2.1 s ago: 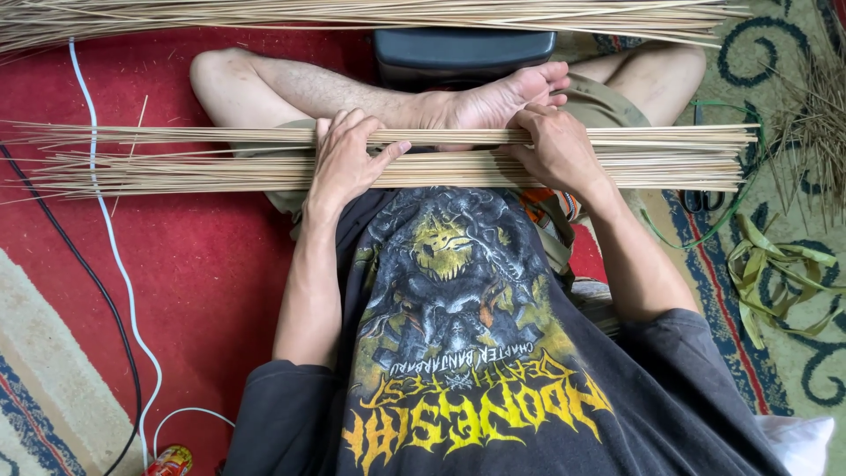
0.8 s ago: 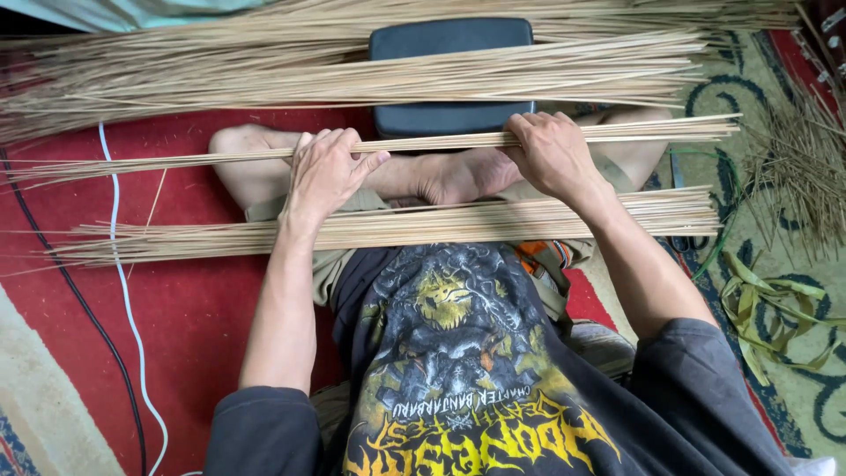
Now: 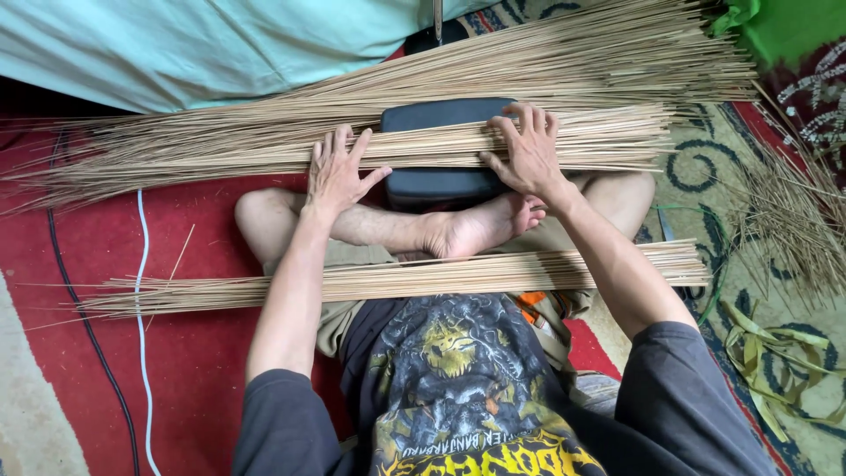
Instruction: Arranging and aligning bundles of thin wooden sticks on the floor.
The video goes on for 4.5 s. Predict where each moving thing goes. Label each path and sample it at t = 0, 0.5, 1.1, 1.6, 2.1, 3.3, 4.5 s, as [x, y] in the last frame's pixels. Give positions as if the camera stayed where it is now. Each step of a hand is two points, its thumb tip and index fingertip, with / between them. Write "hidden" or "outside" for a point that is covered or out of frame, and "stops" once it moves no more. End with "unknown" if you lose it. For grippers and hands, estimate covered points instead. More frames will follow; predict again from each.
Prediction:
thick bundle of thin wooden sticks: [430, 148] [429, 146] [431, 147] [435, 144] [431, 137] [420, 131] [408, 155]
left hand: [390, 170]/[370, 132] [390, 166]/[367, 136] [420, 174]/[395, 127] [423, 162]/[402, 121] [403, 176]/[384, 123] [357, 180]/[362, 116] [422, 258]/[422, 243]
right hand: [481, 157]/[492, 123] [474, 161]/[491, 118] [461, 177]/[484, 118] [458, 169]/[480, 113] [464, 166]/[488, 104] [457, 162]/[482, 106] [471, 253]/[479, 243]

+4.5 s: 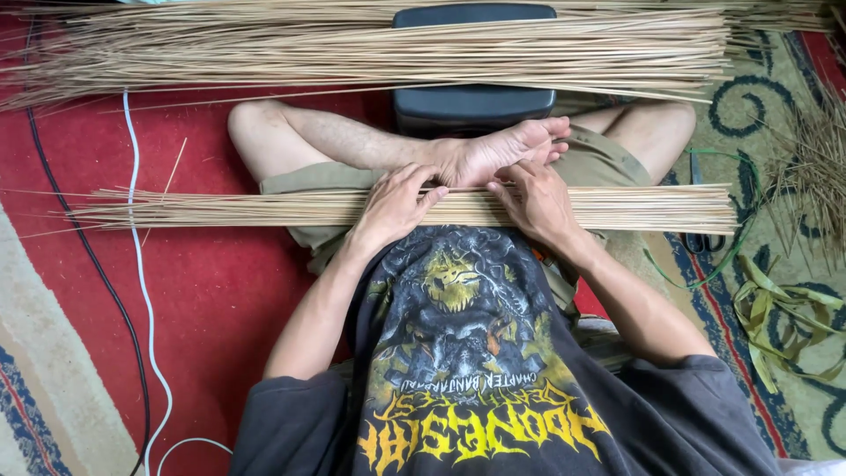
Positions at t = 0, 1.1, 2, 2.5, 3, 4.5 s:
left hand: [440, 190]/[439, 174] [428, 202]/[428, 192] [430, 206]/[434, 179] [428, 207]/[431, 192] [430, 207]/[432, 193] [428, 200]/[429, 181]
right hand: [489, 188]/[499, 179] [508, 193]/[511, 184] [508, 207]/[510, 193] [511, 204]/[509, 192] [512, 200]/[509, 191] [511, 206]/[510, 191]

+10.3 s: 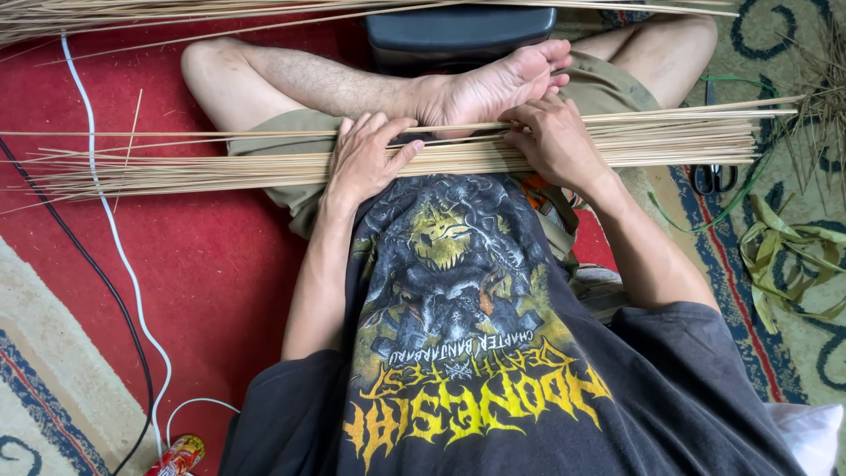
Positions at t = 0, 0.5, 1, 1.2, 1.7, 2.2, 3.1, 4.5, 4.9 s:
left hand: [420, 145]/[415, 125] [420, 138]/[411, 120] [415, 131]/[409, 122] [418, 134]/[409, 115] [422, 137]/[409, 108] [424, 142]/[410, 119] [421, 135]/[411, 121] [415, 133]/[402, 117] [423, 138]/[405, 124]
right hand: [505, 140]/[503, 119] [509, 124]/[505, 110] [508, 120]/[506, 104] [505, 121]/[505, 109] [507, 140]/[502, 121] [511, 132]/[507, 119] [510, 121]/[505, 106] [512, 137]/[504, 116] [511, 141]/[502, 121]

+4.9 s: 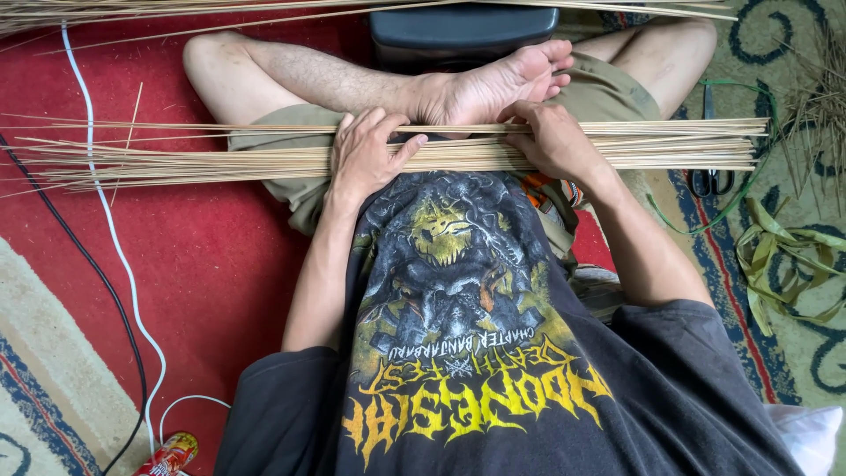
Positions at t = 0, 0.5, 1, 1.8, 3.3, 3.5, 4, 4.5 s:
left hand: [424, 139]/[406, 125] [423, 142]/[410, 124] [424, 141]/[408, 118] [421, 135]/[394, 142] [425, 138]/[400, 121] stops
right hand: [511, 143]/[502, 123] [513, 143]/[505, 128] [514, 133]/[508, 119] [516, 122]/[503, 103] [518, 138]/[513, 122] [520, 133]/[512, 119] [512, 126]/[508, 111] [513, 133]/[504, 109]

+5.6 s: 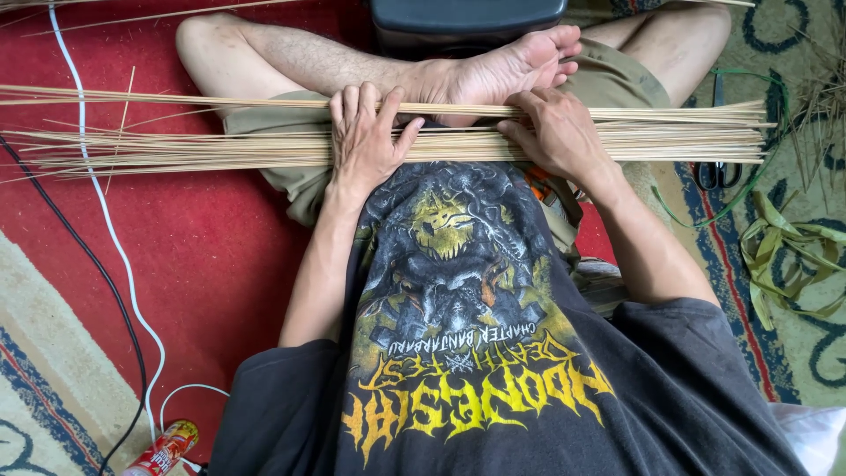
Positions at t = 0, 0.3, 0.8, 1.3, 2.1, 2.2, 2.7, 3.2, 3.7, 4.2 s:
left hand: [420, 116]/[398, 88] [423, 121]/[399, 106] [428, 130]/[404, 107] [427, 128]/[402, 103] [423, 119]/[402, 102] [422, 117]/[400, 102] [423, 113]/[398, 84] [425, 127]/[403, 103] stops
right hand: [503, 126]/[516, 110] [512, 129]/[511, 117] [516, 125]/[515, 111] [514, 109]/[510, 89] [508, 101]/[513, 87] [508, 102]/[515, 88] [508, 114]/[512, 98] [518, 130]/[510, 114] stops

